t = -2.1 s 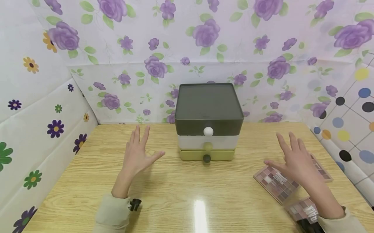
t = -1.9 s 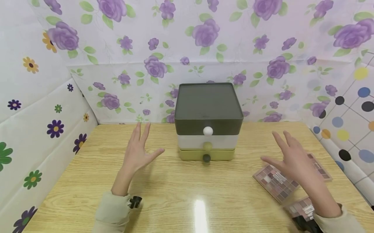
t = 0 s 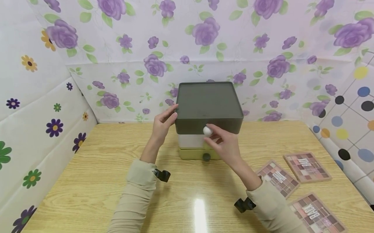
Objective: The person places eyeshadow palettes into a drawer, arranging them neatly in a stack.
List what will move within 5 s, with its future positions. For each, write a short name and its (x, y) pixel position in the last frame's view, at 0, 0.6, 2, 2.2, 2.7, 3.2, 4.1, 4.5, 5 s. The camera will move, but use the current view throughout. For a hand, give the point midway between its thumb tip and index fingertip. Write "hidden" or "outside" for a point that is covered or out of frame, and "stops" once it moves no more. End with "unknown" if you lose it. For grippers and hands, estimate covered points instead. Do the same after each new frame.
dark green drawer with white knob: (209, 125) (209, 127) (211, 137) (211, 139) (212, 145) (212, 150) (213, 160) (213, 165) (212, 173)
right hand: (203, 132) (204, 133) (205, 146) (205, 148) (206, 154) (208, 160) (208, 170) (208, 175) (207, 185)

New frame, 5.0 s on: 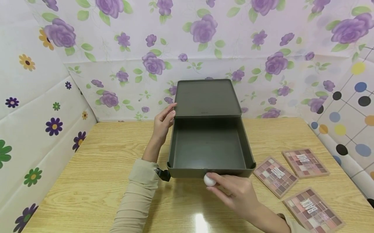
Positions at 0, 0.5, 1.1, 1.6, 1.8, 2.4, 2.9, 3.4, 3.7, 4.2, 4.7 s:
small pink eyeshadow palette: (275, 176) (275, 176) (275, 176) (275, 176) (275, 176) (275, 175) (278, 162) (280, 151) (278, 144) (263, 136) (240, 135)
right hand: (206, 181) (208, 181) (255, 174) (262, 167) (266, 174) (268, 176) (274, 166) (278, 155) (276, 148) (264, 142) (242, 140)

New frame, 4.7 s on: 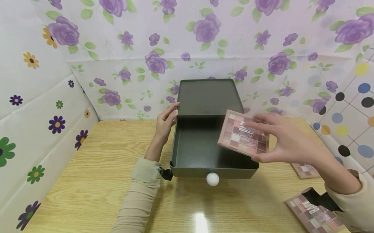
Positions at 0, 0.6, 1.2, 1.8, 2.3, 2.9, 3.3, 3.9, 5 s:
small pink eyeshadow palette: (244, 135) (216, 141) (199, 151) (196, 154) stops
right hand: (245, 140) (217, 145) (200, 154) (197, 156) (208, 151) (220, 151) (234, 150) (251, 152) (277, 154)

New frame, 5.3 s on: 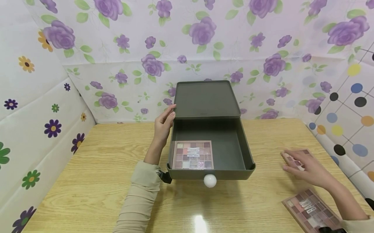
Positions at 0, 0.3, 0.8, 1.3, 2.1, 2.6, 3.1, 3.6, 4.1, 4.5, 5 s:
pink eyeshadow palette with white lettering: (303, 163) (303, 163) (303, 163) (303, 162) (301, 160) (302, 156) (301, 151) (299, 147) (297, 143) (294, 140) (287, 136)
right hand: (278, 157) (285, 160) (296, 164) (293, 164) (295, 160) (296, 157) (296, 154) (294, 151) (294, 148) (291, 147) (286, 146)

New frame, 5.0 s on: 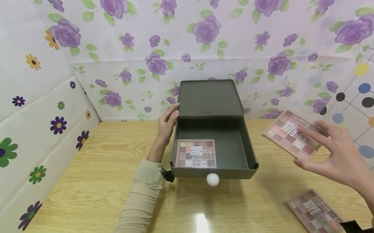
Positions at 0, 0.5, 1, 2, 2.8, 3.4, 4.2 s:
pink eyeshadow palette with white lettering: (293, 135) (282, 133) (267, 134) (233, 137) (208, 139) (198, 148) (195, 152)
right hand: (290, 147) (279, 144) (267, 144) (234, 147) (212, 147) (202, 153) (199, 157)

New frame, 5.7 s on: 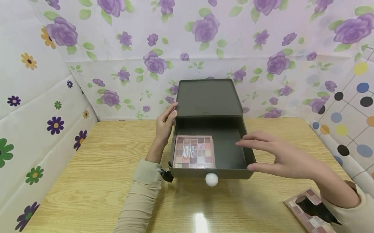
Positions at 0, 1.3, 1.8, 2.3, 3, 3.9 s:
right hand: (239, 155) (275, 172) (285, 182) (291, 195) (288, 204) (287, 198)

